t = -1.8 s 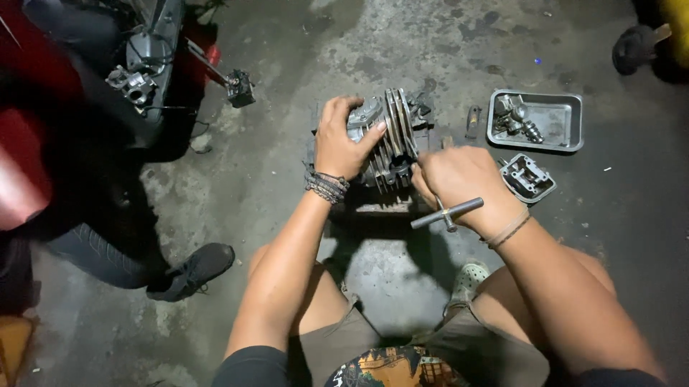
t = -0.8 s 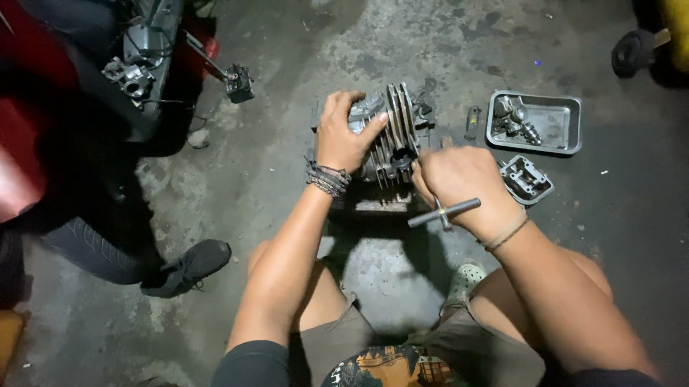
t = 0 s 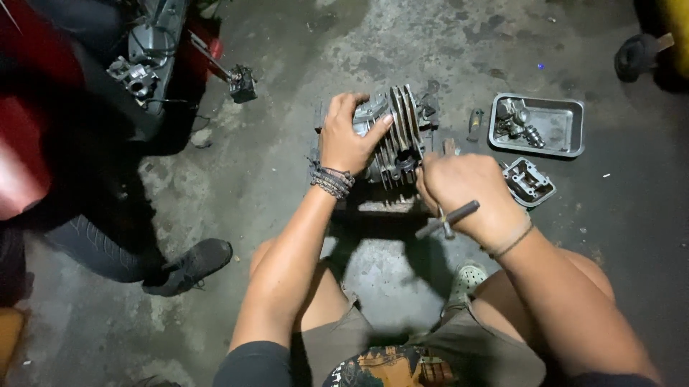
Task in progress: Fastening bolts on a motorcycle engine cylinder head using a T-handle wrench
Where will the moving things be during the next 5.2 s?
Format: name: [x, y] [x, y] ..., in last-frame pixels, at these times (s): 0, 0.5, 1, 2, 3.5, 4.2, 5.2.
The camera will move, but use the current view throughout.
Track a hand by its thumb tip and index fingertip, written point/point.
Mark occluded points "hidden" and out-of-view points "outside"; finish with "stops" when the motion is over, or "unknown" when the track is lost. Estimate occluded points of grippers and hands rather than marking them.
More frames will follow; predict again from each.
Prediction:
metal T-handle wrench: [437, 202] [436, 197] [438, 197] [436, 191] [439, 187] [434, 191] [434, 185]
right hand: [427, 176]/[443, 179] [423, 167]/[437, 179] [427, 178]/[442, 178] [425, 166]/[439, 174] [423, 147]/[443, 154] [419, 152]/[436, 160] [420, 145]/[435, 156]

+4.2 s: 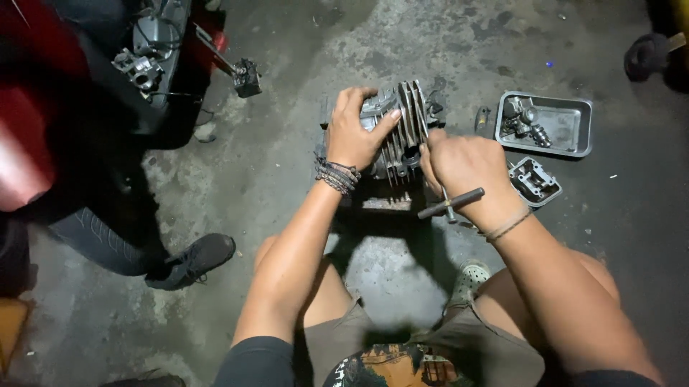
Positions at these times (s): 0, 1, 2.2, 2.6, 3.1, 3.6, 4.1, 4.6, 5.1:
metal T-handle wrench: [441, 187] [442, 181] [444, 186] [434, 174] [439, 175] [439, 173] [439, 173] [433, 178] [450, 168]
right hand: [428, 147]/[444, 156] [429, 140]/[444, 151] [430, 158]/[445, 172] [423, 137]/[437, 145] [429, 136]/[442, 145] [426, 137]/[442, 146] stops

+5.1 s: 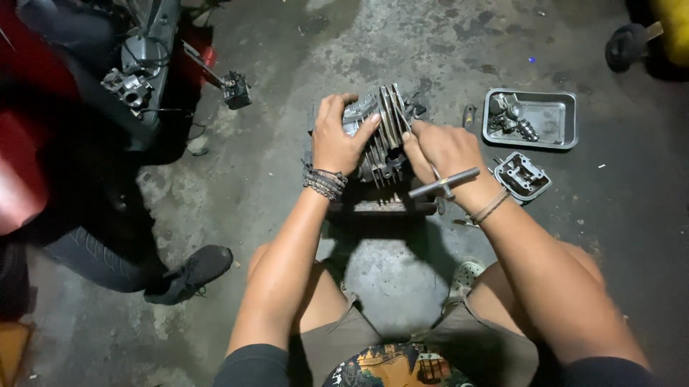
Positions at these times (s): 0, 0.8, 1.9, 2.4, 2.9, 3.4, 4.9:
metal T-handle wrench: [433, 167] [407, 179] [415, 170] [420, 165] [415, 167] [415, 162] [415, 174]
right hand: [411, 138]/[424, 151] [401, 143]/[413, 151] [401, 139]/[416, 149] [407, 134]/[418, 145] [401, 130]/[413, 138] [401, 126]/[415, 135] [403, 139]/[418, 144]

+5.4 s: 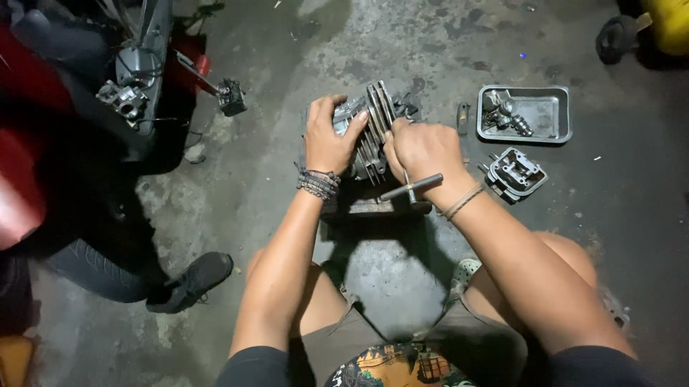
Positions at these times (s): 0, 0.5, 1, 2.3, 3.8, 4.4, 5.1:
metal T-handle wrench: [406, 171] [423, 156] [407, 164] [411, 175] stops

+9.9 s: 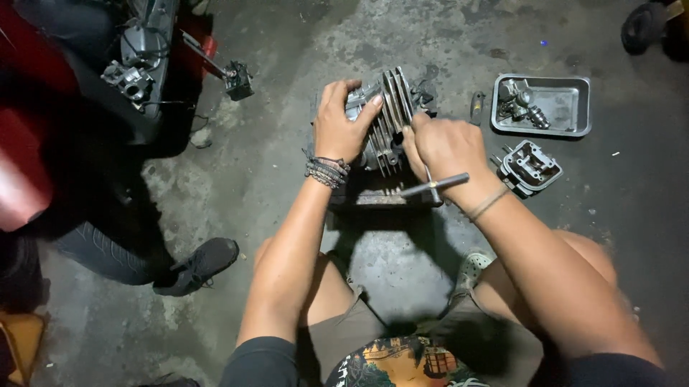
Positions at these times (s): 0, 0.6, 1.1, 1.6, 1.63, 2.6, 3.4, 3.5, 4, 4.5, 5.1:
metal T-handle wrench: [426, 168] [427, 172] [427, 172] [431, 184] [431, 185] [430, 184] [431, 173] [428, 181] [423, 173] [432, 182] [427, 173]
right hand: [413, 131]/[426, 140] [412, 135]/[427, 143] [413, 136]/[428, 148] [417, 155]/[439, 173] [417, 156]/[439, 174] [416, 156]/[435, 175] [417, 137]/[432, 146] [417, 148]/[430, 157] [411, 139]/[426, 147] [418, 160]/[438, 176] [417, 150]/[436, 168]

